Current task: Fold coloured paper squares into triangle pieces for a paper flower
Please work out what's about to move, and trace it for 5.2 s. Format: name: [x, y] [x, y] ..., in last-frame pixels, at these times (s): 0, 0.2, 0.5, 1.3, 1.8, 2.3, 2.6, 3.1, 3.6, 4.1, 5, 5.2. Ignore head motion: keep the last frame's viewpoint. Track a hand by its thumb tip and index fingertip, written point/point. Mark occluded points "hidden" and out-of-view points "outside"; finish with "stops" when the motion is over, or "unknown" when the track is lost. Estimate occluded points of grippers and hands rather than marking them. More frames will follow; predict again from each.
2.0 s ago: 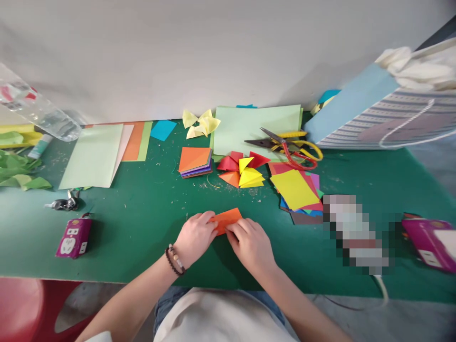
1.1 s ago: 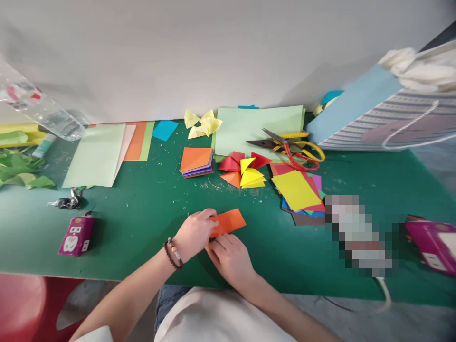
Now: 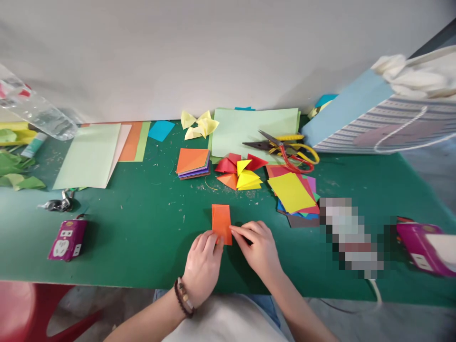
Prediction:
orange paper square: [222, 224] [223, 225] [222, 224] [223, 224] [223, 225] [224, 225] [224, 225] [223, 225] [223, 226] [233, 232] [224, 235] [223, 235]
left hand: [218, 246]/[224, 239] [221, 245]/[226, 241] [221, 246]/[229, 236] [222, 244]/[228, 237] [222, 235]/[219, 230] [221, 236]/[219, 233] [219, 234]/[220, 234] [218, 234]/[219, 236] [219, 236]/[220, 234] [221, 238]/[227, 223] [212, 248]/[214, 261] [207, 245]/[215, 256]
right hand: [234, 232]/[230, 229] [233, 233]/[230, 232] [232, 225]/[231, 228] [230, 203]/[230, 207] [232, 203]/[233, 205] [231, 216]/[233, 219] [232, 242]/[235, 247] [232, 222]/[230, 223] [237, 205]/[233, 203] [243, 224]/[237, 211] [248, 244]/[230, 240] [244, 239]/[233, 238]

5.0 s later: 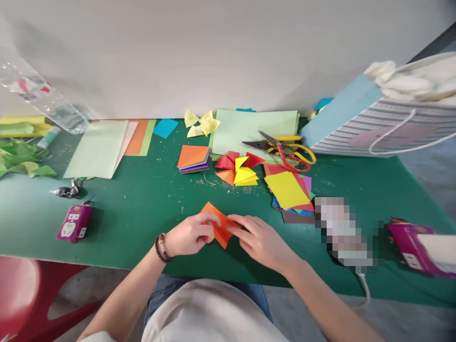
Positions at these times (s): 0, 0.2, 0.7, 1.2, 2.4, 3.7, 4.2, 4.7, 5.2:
left hand: [206, 235]/[208, 247] [202, 233]/[209, 242] [212, 239]/[214, 239] [207, 224]/[214, 219] [213, 230]/[220, 224] [213, 226]/[220, 226] [217, 225]/[219, 228] [205, 223]/[221, 225] [209, 224]/[219, 226]
right hand: [241, 233]/[224, 229] [237, 229]/[227, 228] [236, 234]/[231, 232] [228, 215]/[225, 211] [228, 212]/[225, 212] [228, 211]/[225, 210] [225, 226]/[227, 229] [219, 227]/[221, 235] [201, 238]/[203, 243]

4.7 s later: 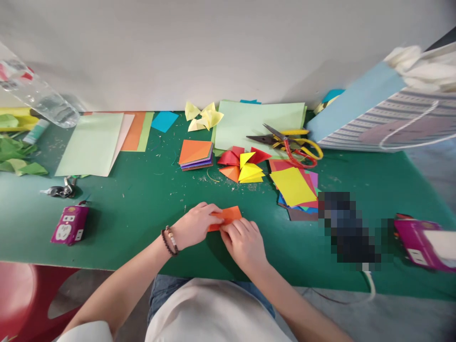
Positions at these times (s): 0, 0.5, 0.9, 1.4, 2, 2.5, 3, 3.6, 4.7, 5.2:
left hand: [209, 223]/[225, 225] [213, 223]/[223, 225] [215, 225]/[226, 225] [212, 225]/[227, 223] [213, 224]/[227, 222] [211, 224]/[227, 222] [218, 225]/[228, 223] [217, 224]/[227, 223] [215, 224]/[227, 222] [212, 224]/[228, 218]
right hand: [223, 227]/[226, 235] [206, 239]/[207, 243] [231, 241]/[222, 241] [246, 230]/[238, 228] [249, 218]/[247, 217] [230, 226]/[231, 233] [223, 232]/[223, 235] [249, 216]/[249, 221] [212, 236]/[214, 243] [249, 217]/[249, 220]

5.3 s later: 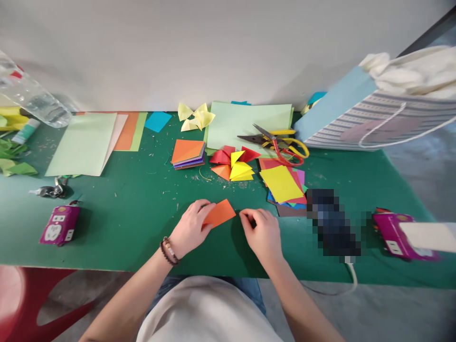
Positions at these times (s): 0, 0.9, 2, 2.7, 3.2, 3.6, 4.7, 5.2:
orange paper square: [218, 215] [224, 240] [211, 233] [224, 216] stops
left hand: [208, 223]/[218, 207] [217, 236]/[210, 212] [197, 231]/[198, 201] [211, 243]/[220, 237] [223, 235]/[221, 230] [223, 237]/[218, 238] [221, 240]/[220, 236] [220, 238]/[225, 231]
right hand: [240, 215]/[240, 214] [243, 233]/[245, 246] [235, 240]/[225, 232] [232, 232]/[230, 228] [234, 232]/[226, 226] [234, 235]/[230, 234] [231, 231]/[232, 234] [230, 224]/[236, 232]

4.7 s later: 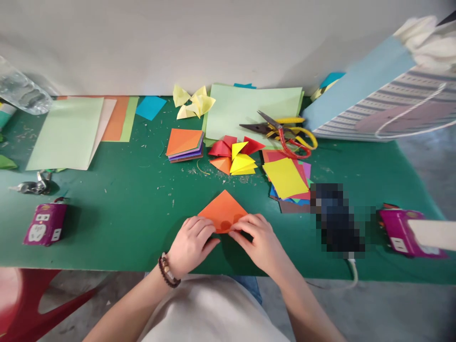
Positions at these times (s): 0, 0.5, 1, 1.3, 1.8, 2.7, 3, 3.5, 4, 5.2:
left hand: [219, 240]/[218, 235] [217, 238]/[223, 229] [218, 238]/[221, 229] [217, 236]/[221, 229] [199, 225]/[204, 226] [231, 256]/[228, 230] [223, 243]/[225, 231] [217, 233]/[225, 226] [216, 230]/[225, 222] [227, 258]/[229, 235]
right hand: [230, 230]/[231, 232] [228, 222]/[235, 230] [228, 221]/[236, 231] [229, 221]/[237, 230] [229, 222]/[236, 229] [229, 219]/[234, 221] [231, 218]/[234, 219] [231, 221]/[235, 228] [224, 237]/[229, 244] [239, 223]/[238, 227]

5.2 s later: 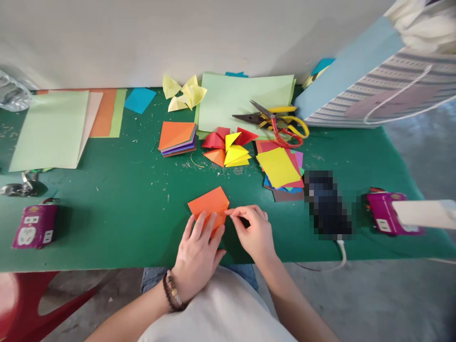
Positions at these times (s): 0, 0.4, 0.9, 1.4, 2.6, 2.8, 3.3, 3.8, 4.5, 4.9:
left hand: [224, 249]/[224, 227] [224, 249]/[224, 227] [221, 247]/[219, 218] [222, 247]/[222, 222] [221, 248]/[225, 229] [221, 248]/[225, 230] [196, 218]/[201, 225] [210, 242]/[213, 225] [208, 247]/[213, 232] [208, 248]/[213, 228]
right hand: [234, 214]/[233, 218] [237, 203]/[236, 201] [228, 212]/[229, 216] [227, 231]/[226, 232] [234, 217]/[230, 218] [236, 202]/[234, 203] [236, 211]/[226, 206] [233, 229]/[222, 228] [221, 220]/[221, 218] [217, 214]/[220, 215]

